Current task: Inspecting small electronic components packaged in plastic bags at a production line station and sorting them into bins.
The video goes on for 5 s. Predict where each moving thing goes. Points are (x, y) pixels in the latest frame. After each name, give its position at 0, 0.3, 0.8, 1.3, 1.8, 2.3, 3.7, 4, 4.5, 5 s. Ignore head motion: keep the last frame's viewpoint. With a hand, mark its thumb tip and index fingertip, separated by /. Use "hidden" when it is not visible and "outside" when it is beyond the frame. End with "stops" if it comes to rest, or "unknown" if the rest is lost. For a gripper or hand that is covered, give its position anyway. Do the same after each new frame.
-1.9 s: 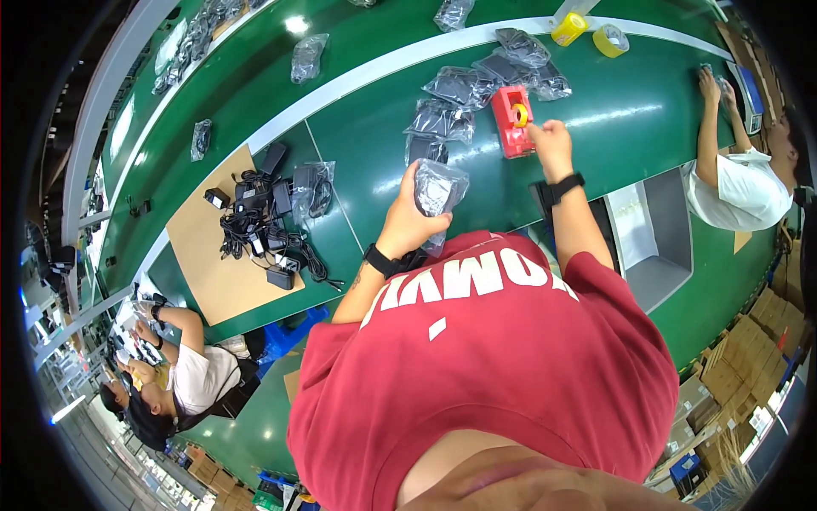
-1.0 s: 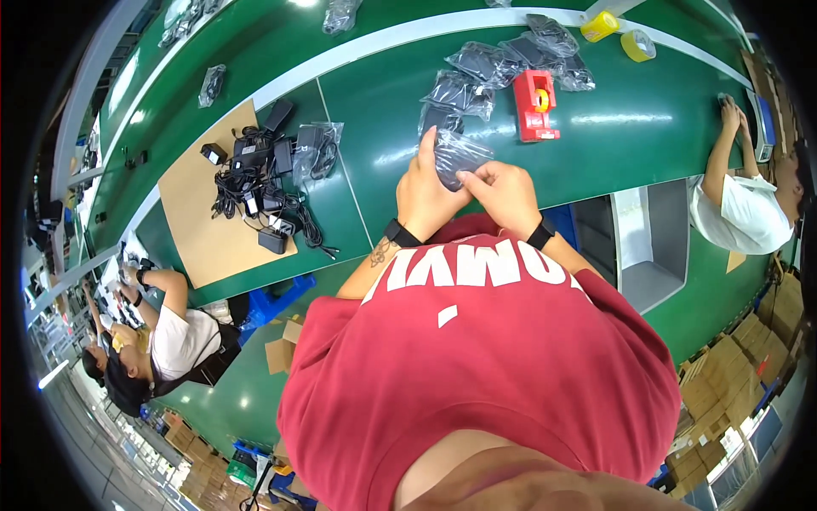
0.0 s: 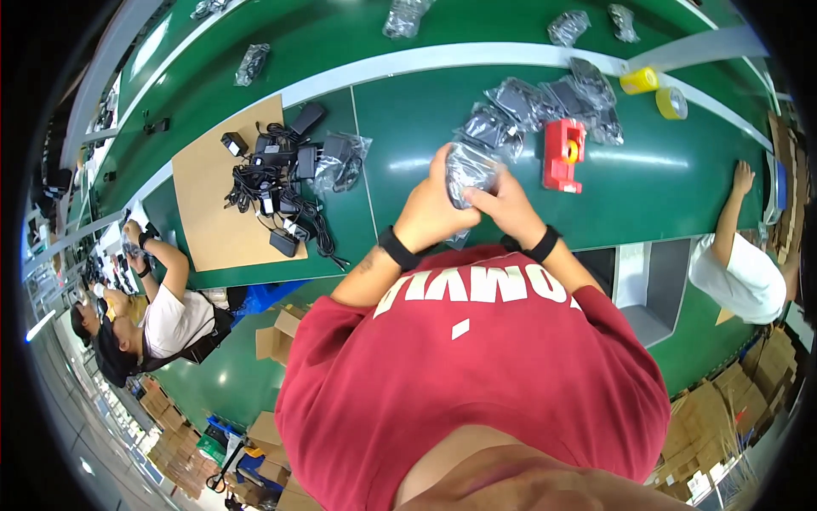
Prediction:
black power adapter in clear plastic bag: (470, 174) (399, 68) (436, 23) stops
black power adapter in clear plastic bag: (341, 162) (341, 162) (349, 154) (439, 185) (462, 183) (481, 216) (477, 192) (479, 220) (452, 184) (416, 19)
black power adapter in clear plastic bag: (251, 64) (251, 64) (251, 64) (251, 64) (251, 64) (251, 64) (251, 64) (251, 64) (251, 64) (321, 26)
left hand: (474, 204)/(453, 148) (415, 95)/(371, 60) (356, 174)/(331, 146) (431, 199)/(435, 165) (468, 208)/(446, 165) (490, 244)/(484, 197) (489, 218)/(466, 173) (482, 227)/(490, 221) (435, 180)/(474, 184) (359, 23)/(336, 15)
right hand: (470, 186)/(474, 161) (477, 162)/(490, 145) (498, 182)/(498, 171) (458, 176)/(460, 180) (476, 192)/(482, 196) (502, 210)/(503, 206) (490, 206)/(503, 194) (489, 212)/(505, 200) (483, 199)/(492, 174) (481, 177)/(484, 160)

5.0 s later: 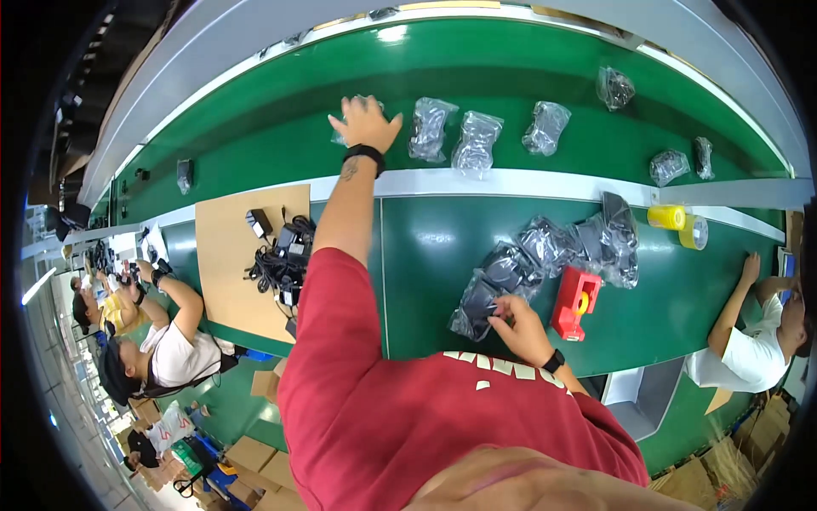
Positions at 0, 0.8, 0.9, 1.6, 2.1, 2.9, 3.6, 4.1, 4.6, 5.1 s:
black power adapter in clear plastic bag: (357, 121) (487, 342) (489, 346) (482, 367) (475, 358) (489, 360) (445, 399) (435, 348) (397, 185) (397, 185)
black power adapter in clear plastic bag: (476, 307) (476, 307) (476, 307) (476, 307) (476, 307) (476, 307) (476, 307) (476, 307) (476, 307) (490, 319)
left hand: (397, 119)/(375, 103) (477, 305)/(465, 278) (480, 311)/(463, 277) (482, 365)/(472, 314) (476, 362)/(462, 313) (486, 356)/(472, 319) (471, 397)/(480, 374) (457, 358)/(423, 322) (480, 244)/(440, 207) (493, 335)/(484, 294)
right hand: (493, 321)/(499, 303) (500, 300)/(502, 306) (500, 303)/(502, 309) (574, 323)/(580, 322) (573, 337)/(575, 338) (489, 358)/(493, 356) (483, 365)/(498, 364) (449, 342)/(453, 322) (530, 326)/(534, 309) (508, 316)/(511, 292)

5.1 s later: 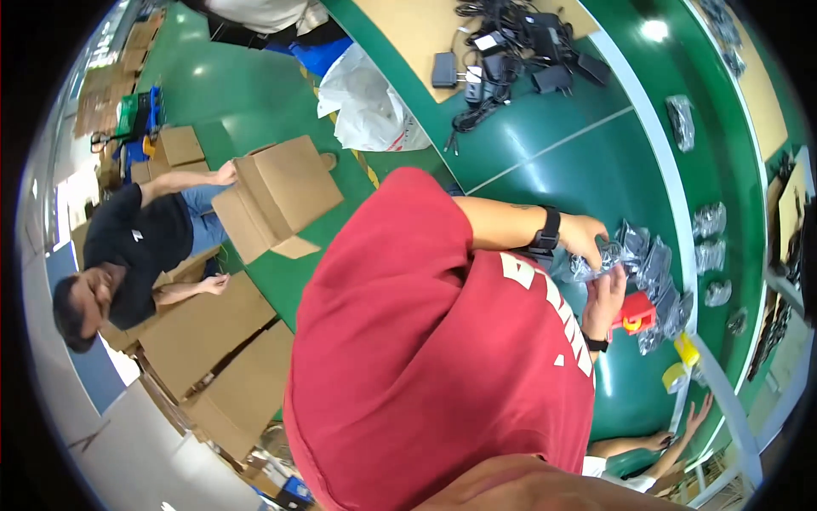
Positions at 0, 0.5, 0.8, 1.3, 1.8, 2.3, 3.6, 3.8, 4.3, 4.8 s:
black power adapter in clear plastic bag: (592, 259) (556, 256) (548, 248) (573, 263) (587, 269) (586, 271) (588, 277) (594, 279) (608, 281) (602, 302)
left hand: (592, 272)/(604, 240) (559, 247)/(585, 232) (550, 246)/(578, 226) (563, 253)/(583, 229) (561, 281)/(601, 236) (566, 288)/(595, 255) (568, 289)/(603, 255) (576, 288)/(614, 254) (587, 294)/(629, 255) (573, 307)/(623, 271)
right hand: (601, 273)/(612, 262) (592, 269)/(591, 266) (586, 255)/(576, 259) (598, 273)/(587, 272) (605, 289)/(594, 285) (599, 279)/(598, 280) (592, 330)/(583, 326) (580, 329)/(574, 328) (588, 296)/(573, 303) (585, 325)/(584, 316)

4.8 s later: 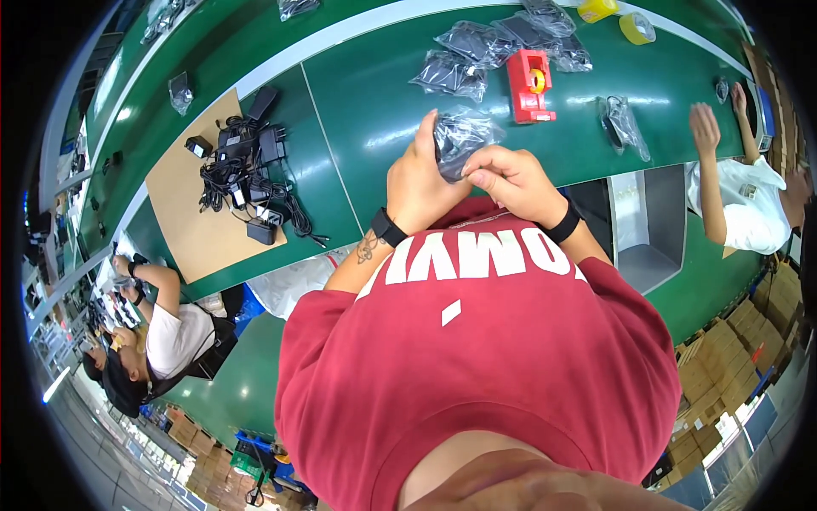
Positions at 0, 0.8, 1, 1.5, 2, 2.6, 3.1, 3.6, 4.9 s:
black power adapter in clear plastic bag: (462, 141) (445, 135) (434, 135) (414, 132) (413, 134) (409, 132) (399, 131) (404, 119) (402, 111)
left hand: (469, 174)/(429, 111) (454, 164)/(409, 99) (445, 162)/(399, 101) (428, 164)/(380, 105) (427, 164)/(377, 105) (422, 163)/(369, 107) (413, 160)/(358, 108) (419, 154)/(358, 96) (419, 146)/(358, 96)
right hand: (474, 174)/(468, 171) (670, 219)/(671, 243) (695, 392)/(665, 399) (615, 496)/(598, 482) (649, 507)/(629, 492) outside/(618, 506) (605, 504)/(585, 491) (557, 447)/(528, 443) (433, 128)/(457, 128)

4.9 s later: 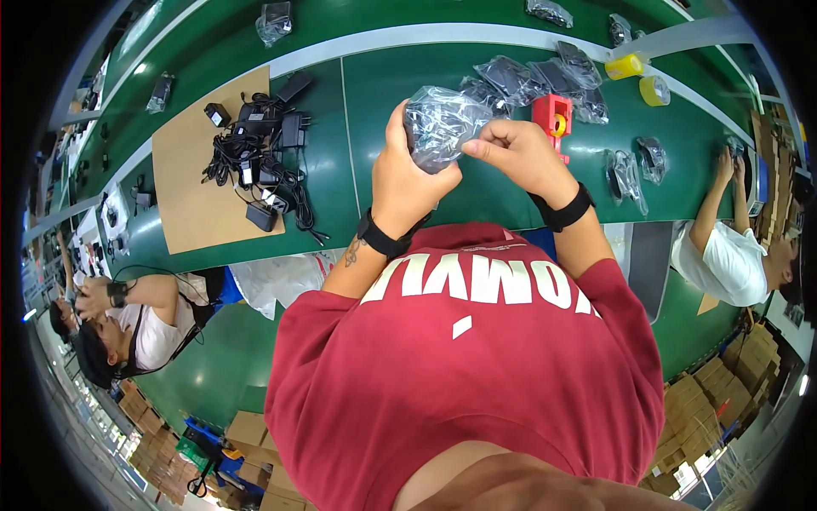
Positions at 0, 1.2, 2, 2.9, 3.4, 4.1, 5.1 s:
black power adapter in clear plastic bag: (443, 126) (427, 117) (441, 142) (466, 156) (473, 148) (481, 162) (471, 145)
left hand: (453, 162)/(406, 102) (407, 153)/(469, 107) (424, 163)/(482, 148) (459, 182)/(468, 157) (486, 179)/(451, 122) (482, 187)/(482, 158) (450, 150)/(491, 159)
right hand: (468, 148)/(487, 153) (502, 104)/(484, 100) (466, 150)/(469, 155) (551, 171)/(546, 180) (501, 184)/(500, 186) (490, 177)/(482, 159) (484, 158)/(499, 141)

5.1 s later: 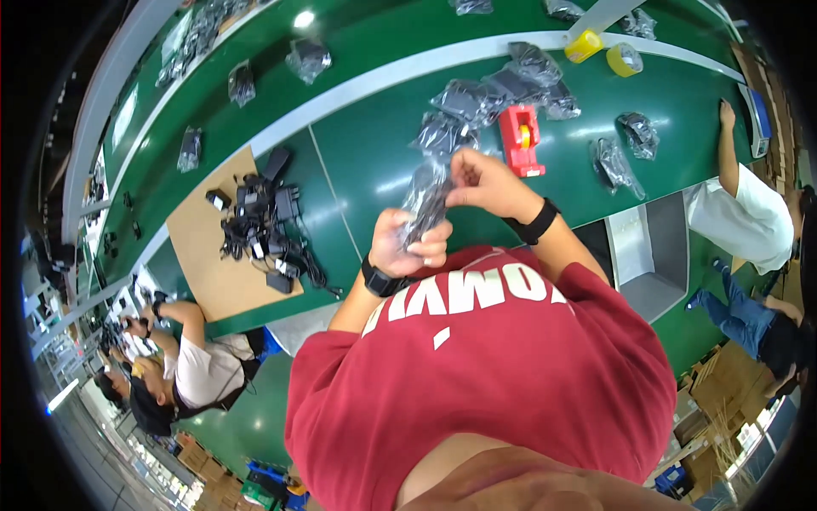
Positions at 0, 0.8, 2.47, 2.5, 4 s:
black power adapter in clear plastic bag: (426, 198) (400, 21) (400, 21) (400, 21) hidden
black power adapter in clear plastic bag: (471, 6) outside (432, 182) (431, 182) (441, 222)
left hand: (405, 211)/(447, 207) (499, 5)/outside (452, 219)/(391, 165) (450, 222)/(393, 165) (455, 242)/(420, 186)
right hand: (447, 203)/(458, 181) (556, 150)/(559, 155) (451, 186)/(454, 185) (452, 187)/(456, 187) (539, 182)/(541, 187)

